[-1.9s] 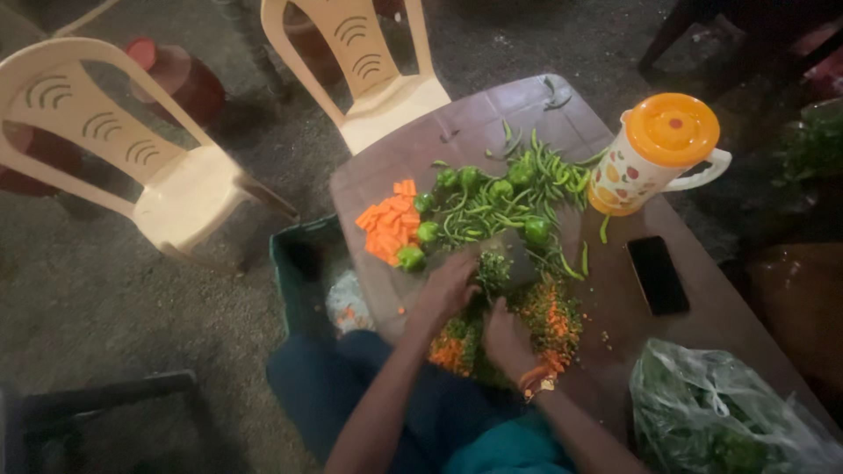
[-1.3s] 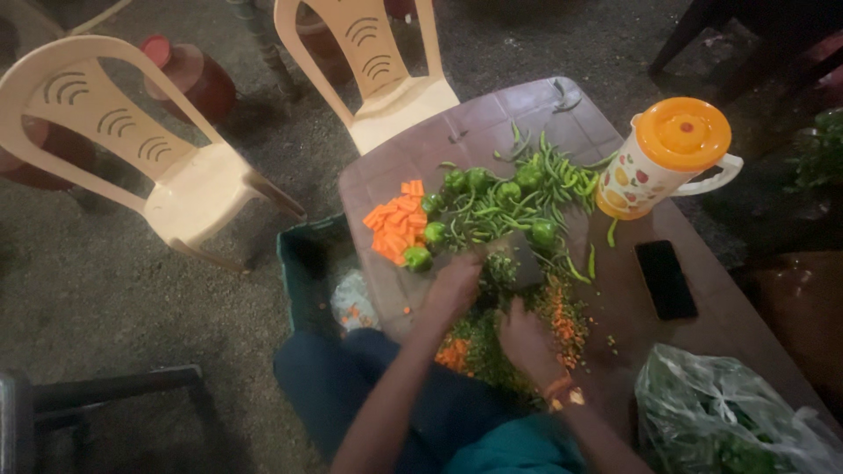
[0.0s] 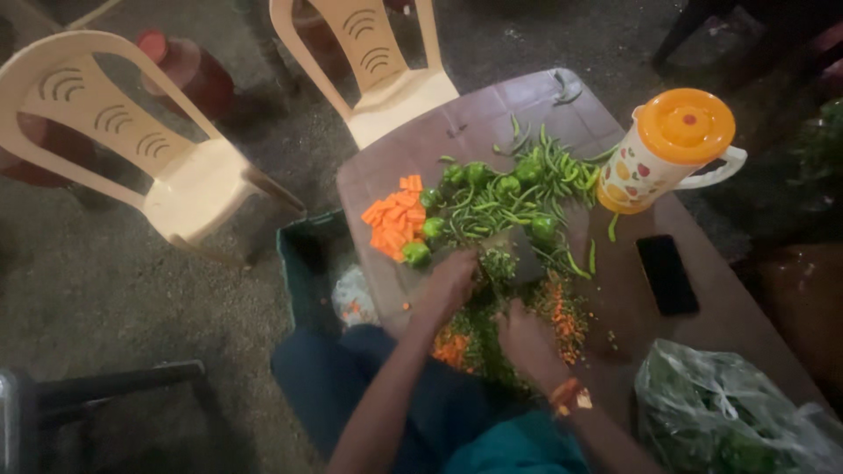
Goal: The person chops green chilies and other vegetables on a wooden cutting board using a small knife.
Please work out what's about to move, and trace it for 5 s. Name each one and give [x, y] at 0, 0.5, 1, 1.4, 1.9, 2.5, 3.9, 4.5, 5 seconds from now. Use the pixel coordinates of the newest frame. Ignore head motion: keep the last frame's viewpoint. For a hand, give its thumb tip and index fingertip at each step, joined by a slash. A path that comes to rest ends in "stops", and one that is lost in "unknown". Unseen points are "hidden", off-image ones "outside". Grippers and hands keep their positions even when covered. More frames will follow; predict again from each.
left hand: [475, 282]/[476, 269] [475, 289]/[482, 262] [478, 285]/[478, 265] [478, 291]/[473, 285] [481, 298]/[476, 276] [481, 297]/[479, 270] [476, 279]/[476, 282] stops
right hand: [501, 319]/[516, 314] [490, 312]/[503, 303] [493, 312]/[511, 297] [493, 310]/[509, 300] [495, 310]/[509, 304] [494, 309]/[508, 306] [509, 326]/[527, 316] [508, 318]/[522, 312] [504, 311]/[518, 305]

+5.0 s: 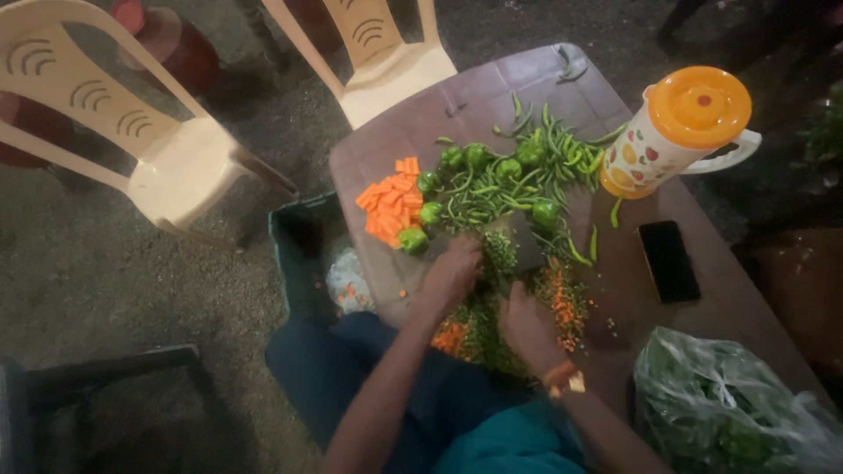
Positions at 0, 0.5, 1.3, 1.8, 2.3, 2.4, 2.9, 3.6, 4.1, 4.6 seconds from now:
small knife: [503, 276] [497, 276] [507, 297] [500, 284] [496, 274] [501, 285] [488, 279] [493, 282] [492, 286] [501, 287]
right hand: [501, 300]/[516, 294] [497, 295]/[513, 281] [500, 319]/[519, 306] [500, 311]/[515, 295] [495, 297]/[510, 291] [499, 312]/[515, 299] [487, 299]/[501, 293] [491, 302]/[506, 295] [489, 309]/[508, 289] [499, 311]/[512, 310]

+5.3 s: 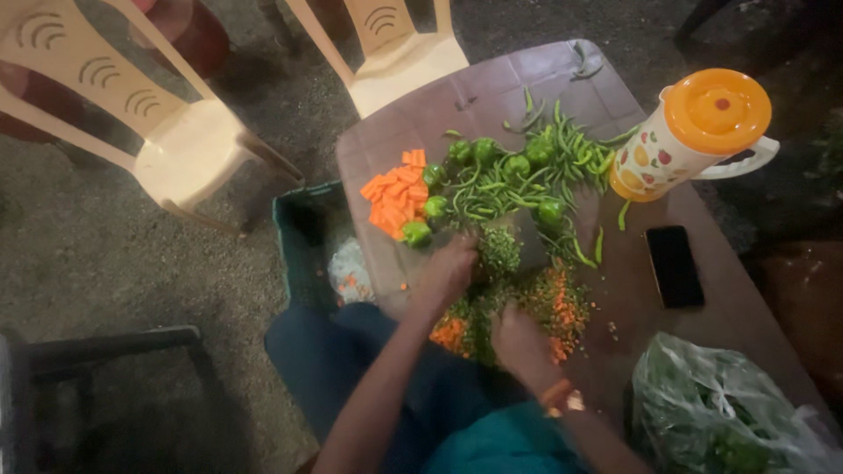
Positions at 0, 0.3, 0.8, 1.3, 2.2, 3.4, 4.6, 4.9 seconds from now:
small knife: [498, 292] [488, 277] [485, 280] [491, 291] [482, 284] [480, 279] [480, 278] [478, 285]
left hand: [469, 263]/[469, 265] [466, 271]/[467, 269] [464, 273]/[467, 271] [459, 271]/[462, 268] [459, 268]/[463, 263] [459, 270]/[462, 268] [450, 274]/[454, 266] [448, 261]/[453, 257]
right hand: [492, 315]/[510, 308] [486, 294]/[504, 283] [486, 301]/[502, 297] [490, 317]/[509, 303] [484, 307]/[501, 288] [479, 299]/[494, 292] [480, 303]/[498, 287] [480, 311]/[500, 290]

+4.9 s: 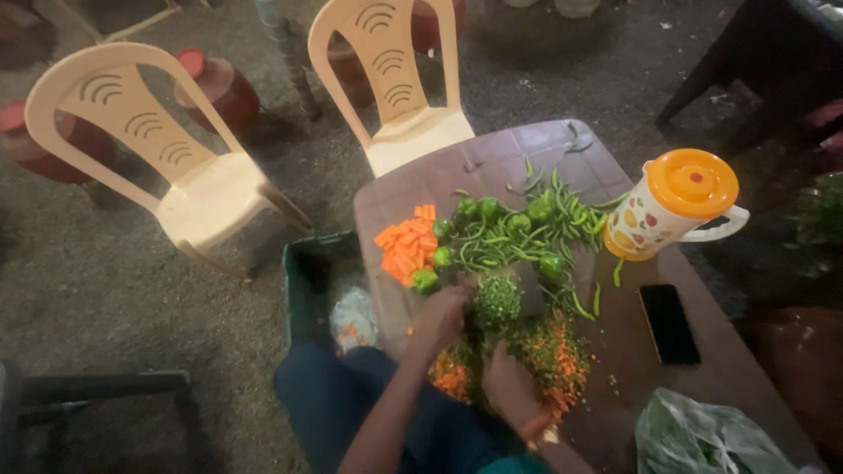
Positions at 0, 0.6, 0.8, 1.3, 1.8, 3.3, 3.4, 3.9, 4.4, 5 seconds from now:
small knife: [486, 337] [511, 300] [541, 308] [556, 302] [531, 339] hidden hidden hidden hidden hidden
small heap of chopped green chilies: [498, 299] [503, 296] [509, 305] [540, 354] [497, 358] stops
left hand: [458, 313]/[462, 308] [483, 309]/[478, 284] [500, 301]/[483, 263] [536, 367]/[537, 312] [483, 341]/[465, 280] [469, 347]/[465, 281] [471, 349]/[467, 280] [473, 338]/[461, 284] [476, 338]/[462, 284] [468, 299]/[447, 268]
right hand: [488, 362]/[506, 343] [525, 367]/[543, 357] [555, 393]/[573, 376] [564, 379]/[582, 370] [543, 403]/[552, 391] [480, 267]/[487, 253] [480, 266]/[491, 252] [492, 260]/[491, 247] [478, 262]/[481, 255] [483, 231]/[483, 226]

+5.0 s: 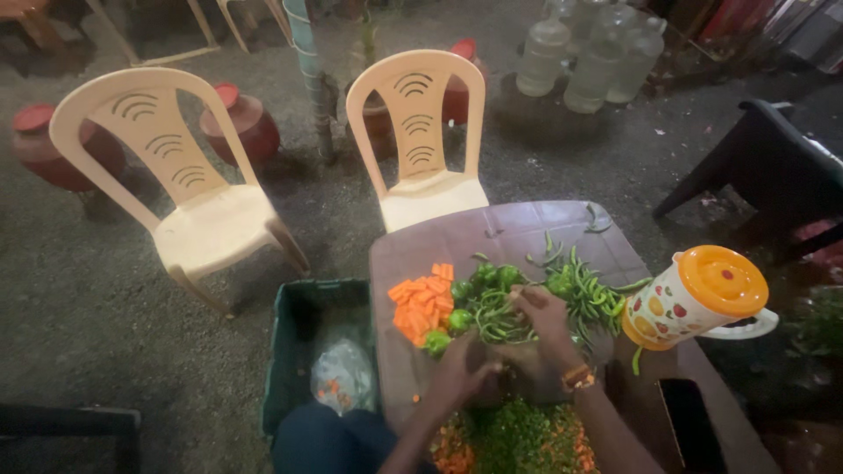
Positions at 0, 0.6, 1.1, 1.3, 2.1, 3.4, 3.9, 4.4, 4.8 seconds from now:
handful of whole green chilies: [516, 305] [472, 341] [416, 317] [412, 312] [452, 337] [382, 307] [395, 319] [429, 330] [484, 346]
left hand: [495, 366]/[472, 329] [474, 348]/[467, 349] [402, 312]/[411, 306] [406, 313]/[413, 301] [458, 343]/[459, 335] [392, 311]/[395, 309] [406, 326]/[410, 321] [424, 335]/[421, 327] [476, 351]/[480, 334]
right hand: [514, 295]/[513, 289] [478, 326]/[481, 323] [448, 333]/[444, 322] [447, 314]/[437, 322] [465, 348]/[466, 349] [571, 359]/[591, 333] [583, 346]/[589, 347] [593, 337]/[596, 331] [513, 349]/[504, 360]

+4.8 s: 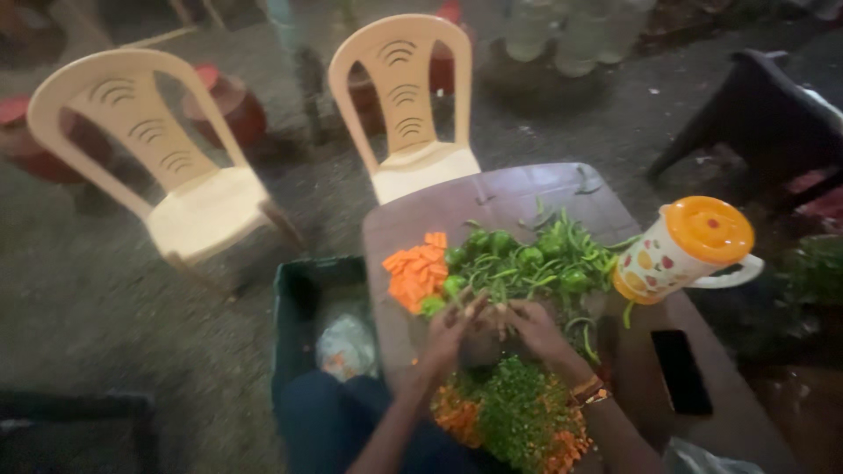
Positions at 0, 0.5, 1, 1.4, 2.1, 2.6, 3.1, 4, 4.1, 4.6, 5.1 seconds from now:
handful of whole green chilies: [474, 307] [450, 311] [444, 306] [417, 293] [358, 284] [370, 293] [433, 296] [389, 282] [368, 285] [369, 289] [393, 293]
left hand: [467, 311]/[469, 295] [447, 300]/[457, 307] [433, 294]/[445, 300] [412, 297]/[410, 284] [359, 277]/[372, 286] [390, 281]/[390, 288] [441, 292]/[462, 292] [406, 281]/[416, 279] [388, 275]/[396, 273] [390, 278]/[399, 283] [413, 283]/[418, 278]
right hand: [502, 307]/[495, 319] [471, 315]/[462, 329] [479, 319]/[474, 334] [463, 350]/[464, 324] [556, 268]/[548, 253] [554, 260]/[561, 256] [456, 307]/[451, 306] [437, 355]/[435, 350] [432, 325]/[430, 313] [540, 283]/[542, 285] [542, 262]/[545, 256]

